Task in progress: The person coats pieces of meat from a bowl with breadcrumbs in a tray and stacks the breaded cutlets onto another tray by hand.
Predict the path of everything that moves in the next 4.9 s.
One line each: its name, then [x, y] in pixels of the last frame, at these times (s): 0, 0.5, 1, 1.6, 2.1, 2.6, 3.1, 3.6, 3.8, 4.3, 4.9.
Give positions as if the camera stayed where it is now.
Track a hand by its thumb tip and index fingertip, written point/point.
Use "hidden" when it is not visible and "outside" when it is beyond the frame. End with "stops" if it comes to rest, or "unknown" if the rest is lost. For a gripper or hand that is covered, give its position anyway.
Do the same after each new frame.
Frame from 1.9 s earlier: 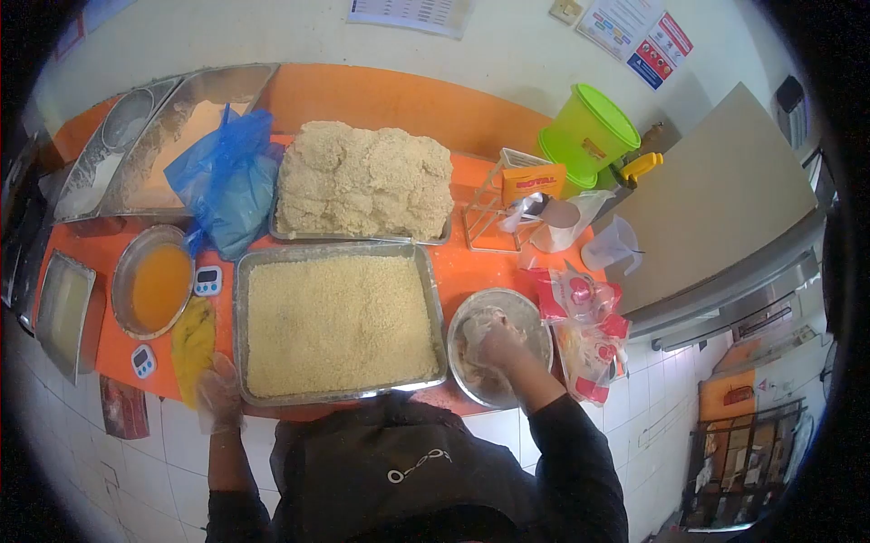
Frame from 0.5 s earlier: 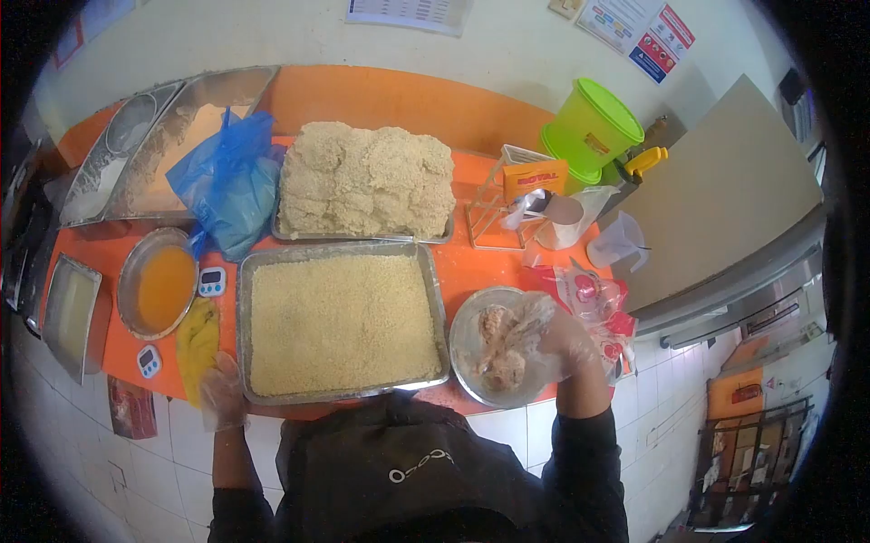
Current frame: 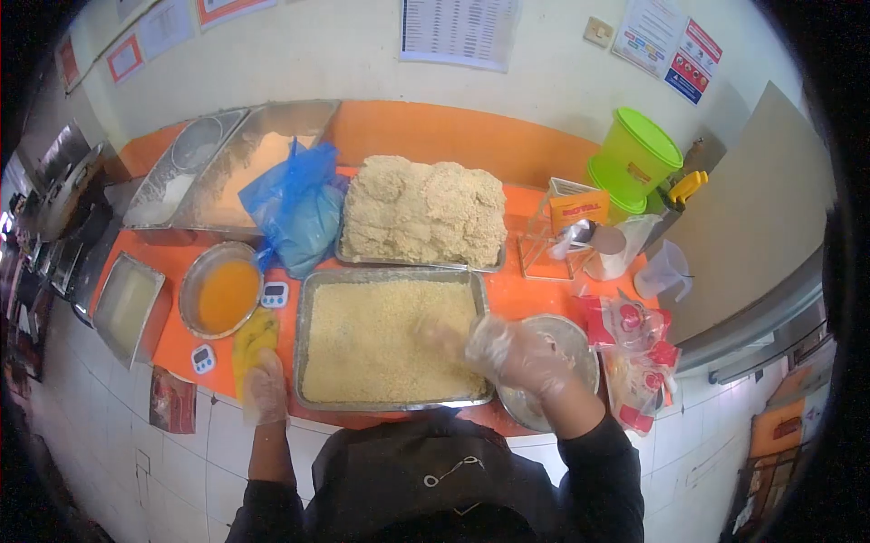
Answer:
piece of meat: [440, 337] [383, 351] [383, 351] hidden hidden [394, 355] [404, 347] [399, 357] hidden hidden hidden
left hand: [278, 357]/[271, 366] [295, 353]/[292, 346] [356, 371]/[350, 346] [395, 309]/[386, 282] [435, 323]/[417, 288] [423, 369]/[406, 366] [380, 330]/[368, 321] [388, 346]/[382, 329] [428, 366]/[426, 326] [464, 319]/[454, 274] [424, 326]/[409, 290]
right hand: [479, 356]/[479, 352] [533, 386]/[531, 365] [536, 389]/[542, 364] [553, 387]/[554, 365] [558, 383]/[560, 360] [570, 390]/[567, 370] [565, 393]/[565, 368] [553, 387]/[552, 366] [559, 387]/[559, 367] [566, 390]/[565, 370] [558, 395]/[563, 370]

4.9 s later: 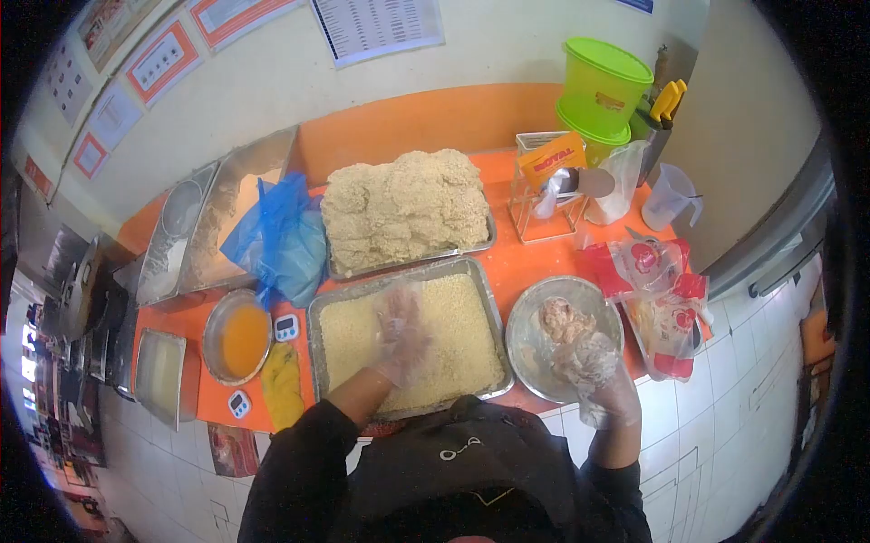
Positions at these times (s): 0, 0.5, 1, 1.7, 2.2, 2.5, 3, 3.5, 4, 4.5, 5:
piece of meat: hidden [421, 357] [440, 276] [471, 174] [455, 169] stops
piece of meat: hidden hidden [564, 316] [564, 316] [561, 317] [541, 342] [557, 339] [549, 353] [542, 347] [550, 349] [550, 334]
left hand: [426, 323]/[404, 291] [414, 359]/[408, 351] [454, 275]/[450, 265] [493, 173]/[465, 141] [376, 254]/[366, 229] [285, 354]/[278, 348] [289, 393]/[283, 387] stops
right hand: [568, 368]/[571, 338] [575, 373]/[577, 340] [582, 373]/[587, 356] [610, 353]/[613, 345] [563, 331]/[566, 317] [542, 354]/[544, 348] [557, 345]/[552, 329] [563, 351]/[559, 342] [555, 354]/[560, 346] [559, 357]/[563, 347] [574, 335]/[569, 320]

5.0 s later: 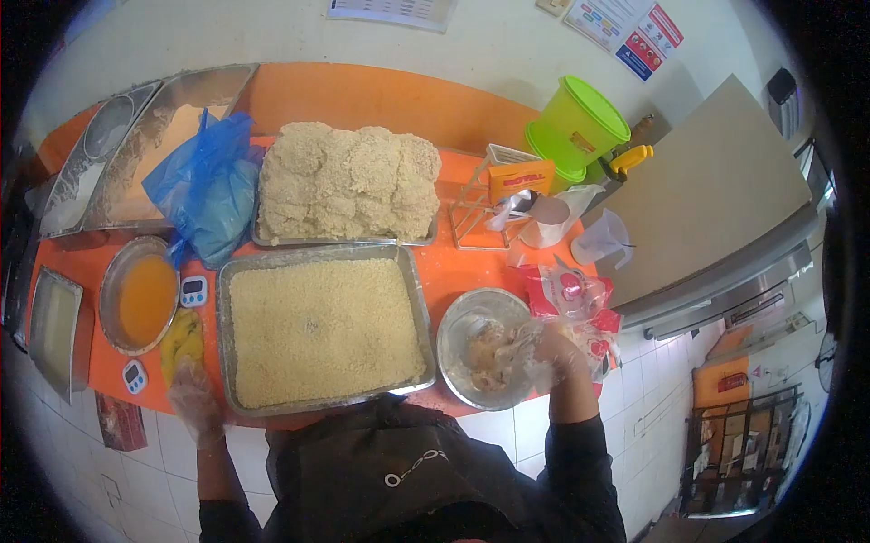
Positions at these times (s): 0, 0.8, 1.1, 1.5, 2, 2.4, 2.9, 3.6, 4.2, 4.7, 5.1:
piece of meat: [487, 343] [472, 359] [468, 357] [469, 354] [466, 353] [483, 351] [422, 302] [371, 364] stops
piece of meat: hidden hidden hidden hidden hidden hidden [499, 374] [473, 348] [486, 356] [501, 357] [503, 357]
left hand: [200, 375]/[189, 364] [200, 377]/[189, 366] [199, 373]/[189, 363] [200, 377]/[192, 362] [201, 374]/[190, 363] [202, 378]/[189, 367] [192, 380]/[189, 364] [214, 347]/[201, 322] [292, 371]/[276, 336] [312, 312]/[306, 281] [311, 386]/[301, 355]
right hand: [508, 348]/[503, 333] [462, 355]/[468, 353] [475, 345]/[477, 343] [474, 384]/[470, 377] [474, 345]/[476, 338] [505, 337]/[503, 334] [457, 306]/[449, 296] [490, 371]/[487, 335] [497, 369]/[498, 338] [515, 368]/[516, 344] [507, 365]/[508, 340]

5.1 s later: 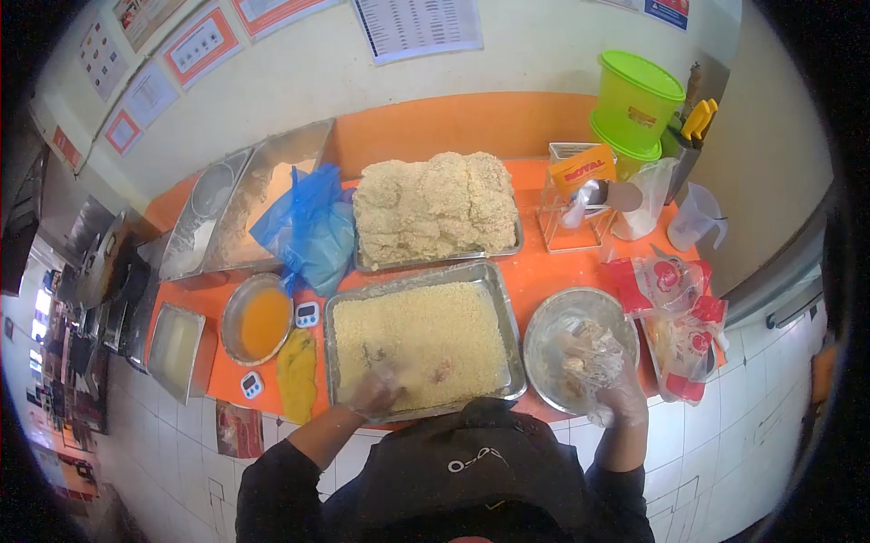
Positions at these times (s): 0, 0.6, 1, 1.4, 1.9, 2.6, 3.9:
left hand: [406, 390]/[401, 364] [480, 350]/[454, 309] [472, 329]/[441, 286] [461, 316]/[427, 276] [449, 311]/[415, 276] [413, 317]/[415, 288] [398, 339]/[390, 329]

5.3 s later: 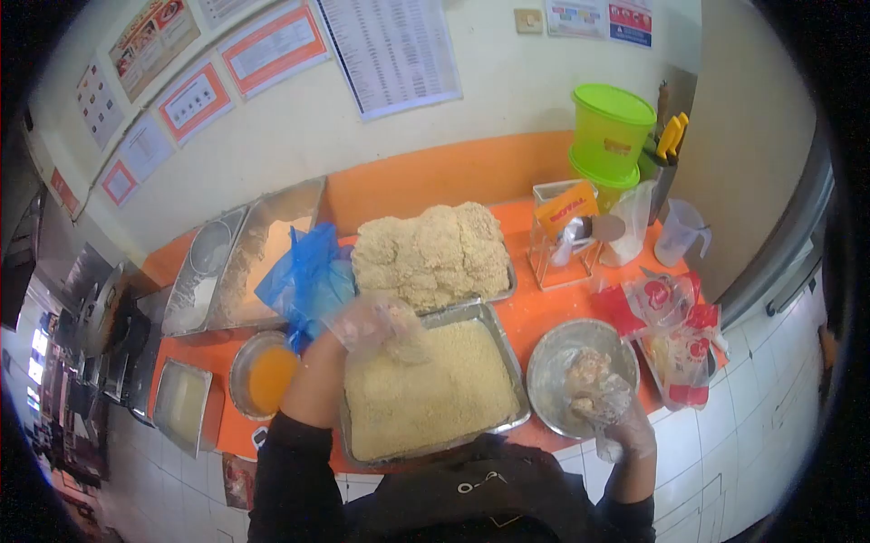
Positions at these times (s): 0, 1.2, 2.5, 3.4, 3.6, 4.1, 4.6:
piece of meat: [405, 345] [423, 225] [409, 228] stops
piece of meat: [586, 373] [590, 369] [572, 352] [575, 368] [560, 394] [570, 399] [569, 388]
left hand: [394, 320]/[405, 312] [426, 208]/[425, 199] [324, 430]/[333, 434] [326, 430]/[326, 428] stops
right hand: [585, 406]/[587, 386] [619, 380]/[623, 369] [573, 358]/[568, 343] [591, 378]/[586, 368] [571, 404]/[563, 399] [563, 386]/[563, 387] [570, 390]/[572, 387]

